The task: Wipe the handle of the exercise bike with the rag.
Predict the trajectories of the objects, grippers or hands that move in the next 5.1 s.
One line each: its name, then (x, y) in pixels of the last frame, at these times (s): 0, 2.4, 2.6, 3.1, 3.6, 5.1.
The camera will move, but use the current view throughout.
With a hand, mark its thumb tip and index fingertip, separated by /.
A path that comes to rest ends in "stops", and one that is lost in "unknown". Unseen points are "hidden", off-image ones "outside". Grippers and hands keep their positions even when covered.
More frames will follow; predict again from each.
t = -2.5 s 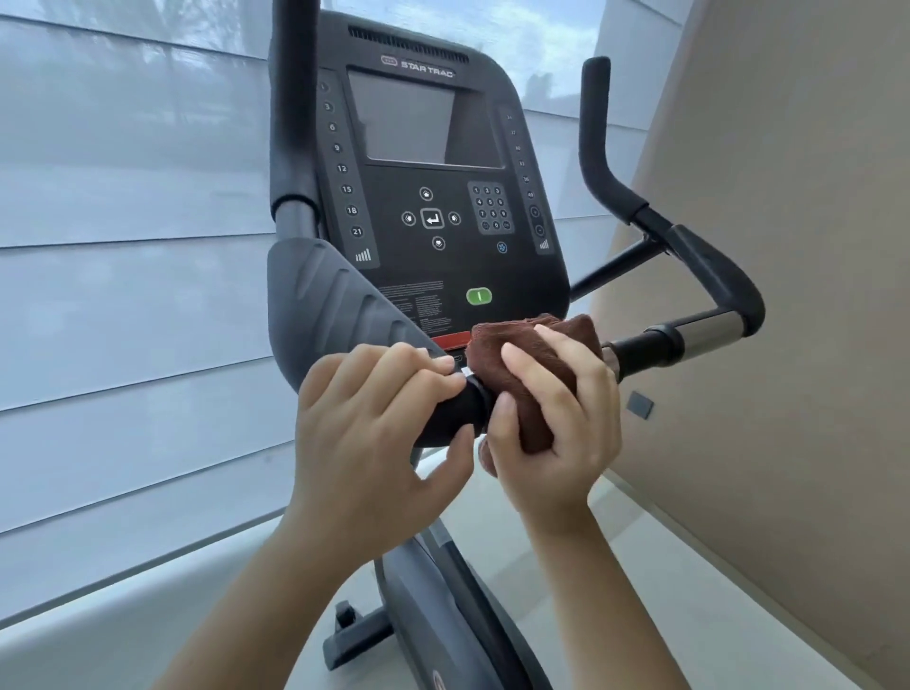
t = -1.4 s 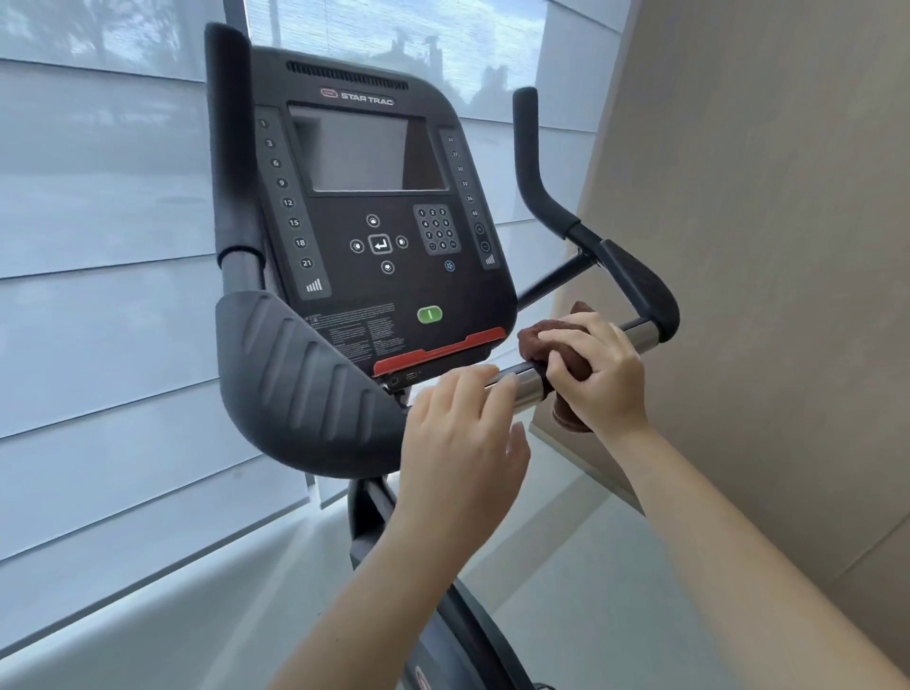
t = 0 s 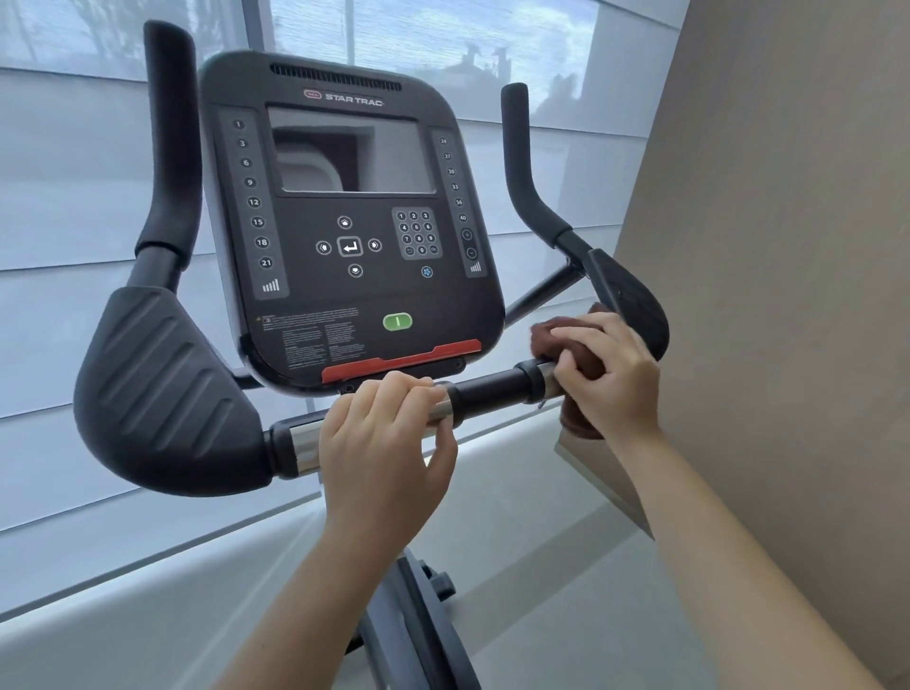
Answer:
brown rag: (572, 359) (564, 371) (574, 363) (550, 366) (542, 370) hidden
left hand: (439, 417)/(436, 404) (489, 388)/(474, 385) (484, 388)/(473, 385) (482, 388)/(478, 393) (490, 422)/(487, 409) unknown
right hand: (566, 346)/(554, 330) (538, 383)/(545, 358) (564, 362)/(558, 342) (536, 352)/(521, 333) (525, 357)/(523, 331) unknown

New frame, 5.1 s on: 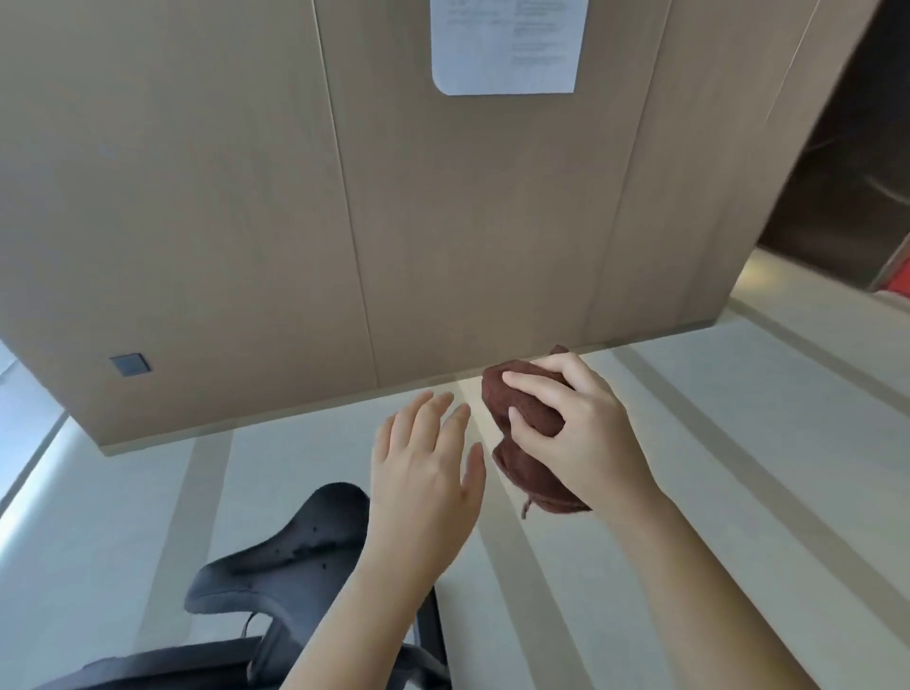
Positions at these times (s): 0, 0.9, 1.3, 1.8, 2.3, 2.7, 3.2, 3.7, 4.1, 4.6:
brown rag: (529, 427) (584, 307) (422, 245) (323, 223) (228, 189) (134, 210) outside outside outside outside
left hand: (470, 442)/(459, 416) (545, 308)/(532, 304) (383, 261)/(372, 253) (294, 247)/(281, 235) (206, 207)/(187, 205) (111, 219)/(79, 223) outside outside outside outside
right hand: (515, 409)/(505, 375) (572, 299)/(565, 280) (414, 238)/(403, 227) (313, 218)/(299, 207) (215, 184)/(199, 171) (119, 205)/(91, 193) outside outside outside outside

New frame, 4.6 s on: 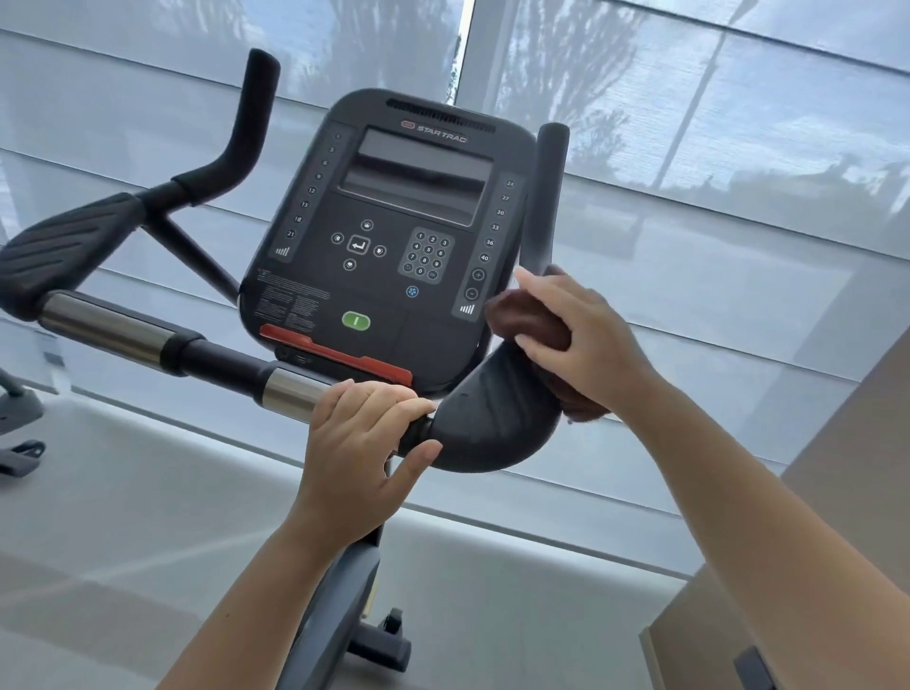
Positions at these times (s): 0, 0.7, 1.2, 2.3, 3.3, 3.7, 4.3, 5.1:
brown rag: (540, 334) (514, 423) (514, 389) (584, 389) (541, 531) (509, 508) (564, 374) (524, 461)
left hand: (435, 424)/(425, 408) (438, 424)/(427, 411) (439, 431)/(416, 405) (458, 444)/(419, 413) (444, 456)/(418, 410) (448, 458)/(418, 413) (452, 451)/(417, 417) (452, 449)/(420, 412)
right hand: (521, 334)/(511, 278) (487, 421)/(476, 387) (483, 364)/(475, 340) (577, 356)/(584, 325) (532, 488)/(550, 437) (485, 483)/(502, 431) (521, 348)/(505, 319) (490, 441)/(471, 403)

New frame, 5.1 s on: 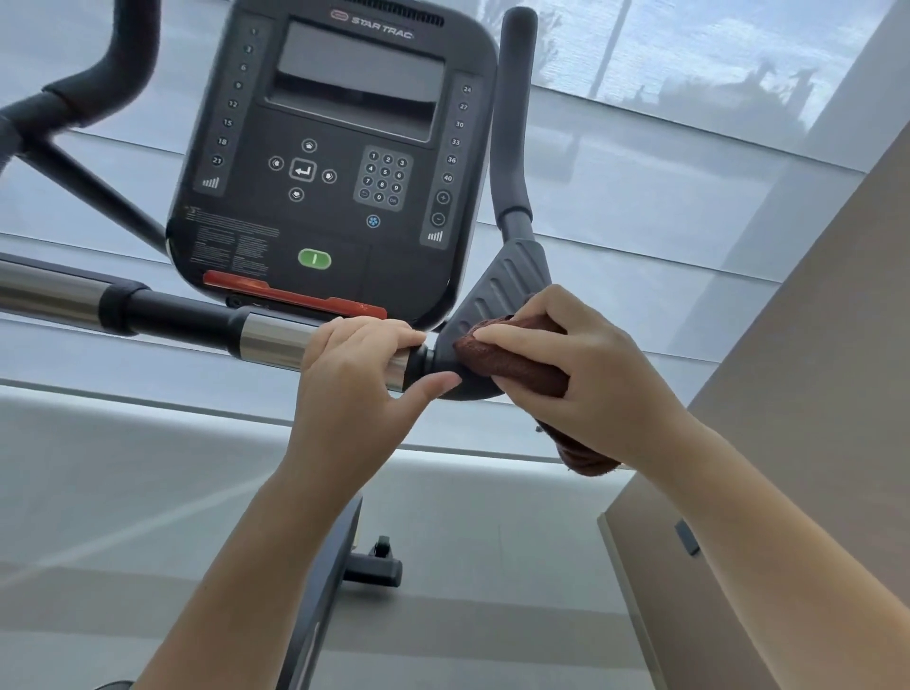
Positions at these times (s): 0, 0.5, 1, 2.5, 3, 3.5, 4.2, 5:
brown rag: (537, 381) (571, 252) (551, 98) (551, 206) (534, 117) (535, 94) (547, 188) (573, 259)
left hand: (461, 379)/(417, 345) (523, 264)/(496, 239) (521, 225)/(510, 172) (512, 226)/(508, 192) (517, 228)/(506, 187) (515, 228)/(502, 189) (512, 233)/(504, 196) (511, 238)/(517, 209)
right hand: (501, 365)/(476, 329) (545, 229)/(542, 187) (541, 77)/(550, 34) (523, 191)/(513, 157) (507, 106)/(504, 70) (509, 72)/(500, 36) (502, 173)/(489, 148) (531, 237)/(528, 209)

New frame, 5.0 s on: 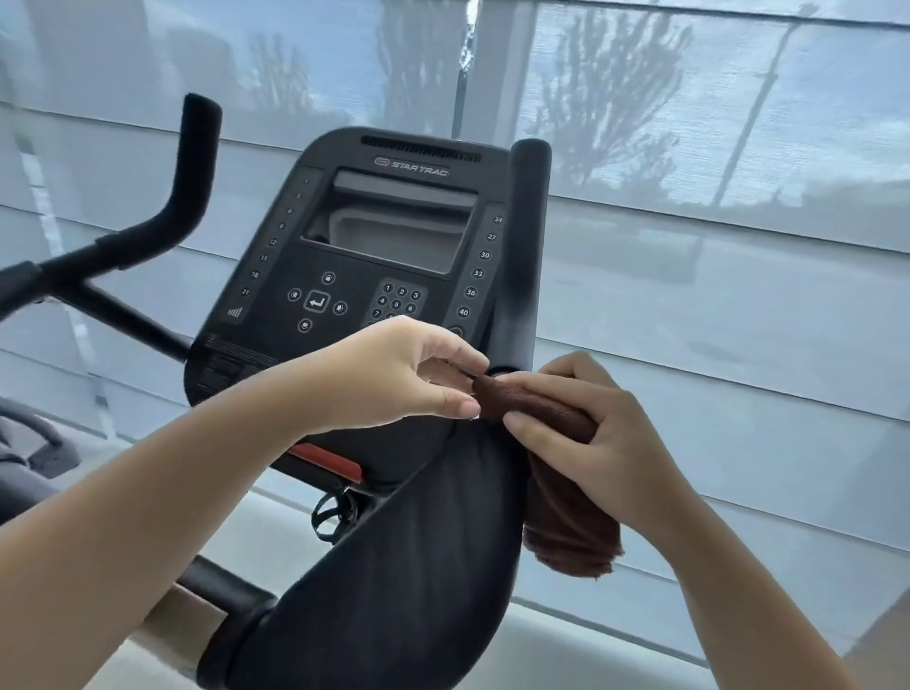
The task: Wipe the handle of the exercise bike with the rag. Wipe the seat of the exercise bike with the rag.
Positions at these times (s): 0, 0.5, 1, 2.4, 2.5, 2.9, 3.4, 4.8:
brown rag: (557, 462) (571, 476) outside outside outside outside outside outside
left hand: (474, 414)/(496, 370) (523, 513)/(485, 429) outside/(283, 679) unknown
right hand: (499, 418)/(487, 382) (516, 428)/(504, 391) (461, 657)/(442, 588) unknown

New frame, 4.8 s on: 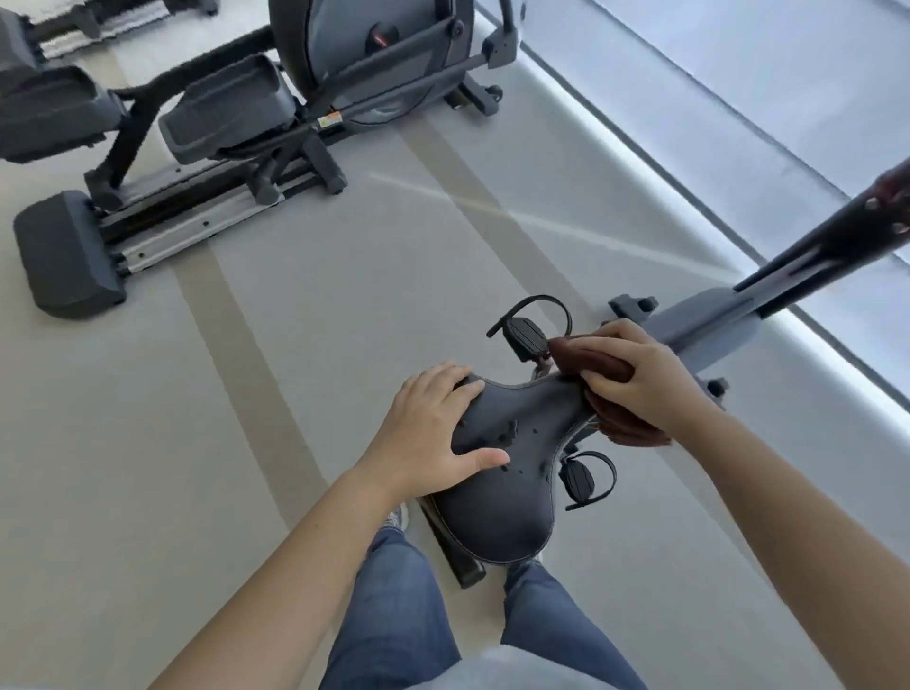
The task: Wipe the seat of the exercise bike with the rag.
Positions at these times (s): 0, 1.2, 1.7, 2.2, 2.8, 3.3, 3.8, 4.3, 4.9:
brown rag: (604, 384) (567, 467) (586, 430) (516, 582) (475, 480) (468, 456) (418, 445) (412, 447) (457, 471)
left hand: (506, 452)/(479, 376) (451, 499)/(491, 378) (447, 497)/(487, 379) (448, 497)/(490, 381) (418, 464)/(485, 382) (410, 439)/(479, 384) (406, 416)/(462, 378) (400, 414)/(460, 377) (404, 436)/(482, 382)
right hand: (583, 373)/(560, 345) (550, 443)/(576, 408) (569, 408)/(592, 368) (506, 547)/(524, 510) (443, 481)/(467, 450) (456, 426)/(488, 406) (398, 426)/(426, 405) (380, 439)/(400, 410) (442, 454)/(464, 430)

